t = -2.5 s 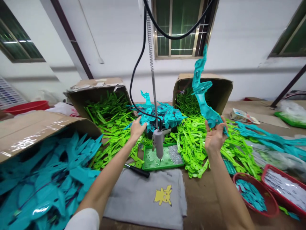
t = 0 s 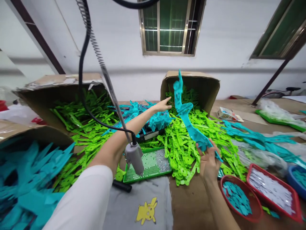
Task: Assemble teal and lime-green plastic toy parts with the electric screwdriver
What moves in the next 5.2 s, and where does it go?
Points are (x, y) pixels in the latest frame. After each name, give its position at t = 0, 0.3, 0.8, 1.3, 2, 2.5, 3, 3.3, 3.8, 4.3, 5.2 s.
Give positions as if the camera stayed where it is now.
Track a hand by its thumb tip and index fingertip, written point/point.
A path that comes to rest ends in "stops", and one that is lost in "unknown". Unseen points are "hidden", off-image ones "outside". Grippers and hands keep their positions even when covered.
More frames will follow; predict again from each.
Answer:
teal bow-shaped toy shell with LED wires: (184, 113) (238, 101) (229, 83) (202, 140) (200, 170) (211, 197) (187, 197) (176, 196) (169, 184) (158, 164) (155, 162)
left hand: (173, 109)/(173, 100) (164, 113)/(164, 106) (157, 121)/(161, 108) (120, 162)/(105, 155) (166, 188)/(168, 182) (140, 227)/(145, 220) (134, 208)/(146, 194) (130, 226)/(141, 199) outside/(164, 203) (166, 198)/(158, 180) (163, 198)/(156, 181)
right hand: (217, 151)/(213, 144) (246, 144)/(249, 139) (288, 203)/(277, 180) outside/(242, 211) outside (283, 185)/(292, 177) unknown

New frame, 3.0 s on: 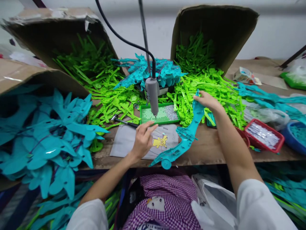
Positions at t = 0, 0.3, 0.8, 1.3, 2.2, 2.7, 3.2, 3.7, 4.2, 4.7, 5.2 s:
teal bow-shaped toy shell with LED wires: (191, 133) (182, 134) (178, 124) (168, 112) (165, 111) (165, 111) (165, 111) (166, 114) (166, 114) (166, 113) (165, 111)
left hand: (152, 134)/(161, 126) (151, 143)/(157, 129) (175, 151)/(173, 136) (174, 134)/(168, 124) stops

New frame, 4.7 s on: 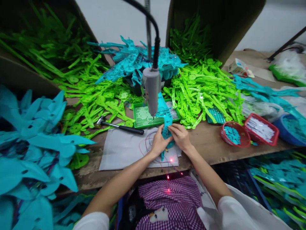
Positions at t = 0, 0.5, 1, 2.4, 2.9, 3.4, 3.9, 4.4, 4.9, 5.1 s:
teal bow-shaped toy shell with LED wires: (165, 112) (162, 110) (164, 111) (192, 120) (198, 155) (186, 159) (161, 146) stops
left hand: (172, 136)/(166, 124) (173, 136)/(164, 124) (174, 137)/(166, 125) (175, 158)/(179, 141) (216, 227)/(218, 207) (207, 199)/(205, 192) (179, 159)/(177, 157) (181, 162)/(179, 158) (149, 191)/(151, 185) (145, 181)/(145, 180)
right hand: (169, 131)/(166, 127) (219, 114)/(218, 113) (190, 125)/(187, 123) (193, 135)/(193, 127) (210, 166)/(203, 155) (196, 158)/(188, 150) (184, 162)/(181, 158) (183, 159)/(182, 157) (190, 142)/(190, 142) (201, 135)/(202, 135)

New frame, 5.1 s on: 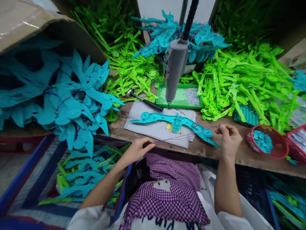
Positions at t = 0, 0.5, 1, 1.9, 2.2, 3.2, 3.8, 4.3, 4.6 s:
left hand: (156, 145)/(156, 146) (165, 143)/(165, 138) (167, 145)/(166, 143) (176, 153)/(176, 157) (174, 147)/(173, 151) (172, 124)/(174, 125) (169, 124)/(171, 127) (169, 124)/(173, 126) (171, 127)/(175, 127)
right hand: (222, 125)/(222, 126) (167, 153)/(164, 148) (171, 143)/(170, 142) (198, 149)/(197, 132) (177, 142)/(170, 137) (190, 131)/(189, 130) (184, 130)/(186, 133) (180, 128)/(182, 130) (179, 127)/(179, 128)

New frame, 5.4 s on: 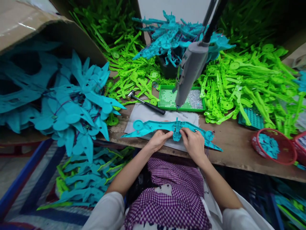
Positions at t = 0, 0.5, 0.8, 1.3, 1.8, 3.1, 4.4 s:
left hand: (174, 132)/(176, 129) (175, 131)/(176, 134) (177, 131)/(177, 135) (173, 130)/(174, 130) (170, 127)/(169, 128) (171, 128)/(171, 129) (155, 125)/(155, 125)
right hand: (181, 131)/(180, 131) (185, 131)/(185, 132) (182, 129)/(182, 130) (183, 131)/(182, 129) (185, 132)/(184, 133) (186, 135)/(179, 135) (211, 142)/(210, 138)

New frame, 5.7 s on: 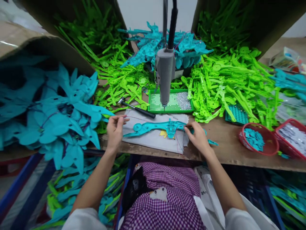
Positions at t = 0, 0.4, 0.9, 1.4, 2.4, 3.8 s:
left hand: (122, 117)/(122, 117) (114, 109)/(114, 111) (127, 143)/(127, 145) (120, 134)/(122, 134) (110, 146)/(113, 141) (118, 136)/(117, 133)
right hand: (185, 128)/(185, 128) (183, 135)/(184, 133) (190, 138)/(192, 140) (204, 121)/(203, 114) (157, 134)/(154, 127) (152, 91)/(149, 88)

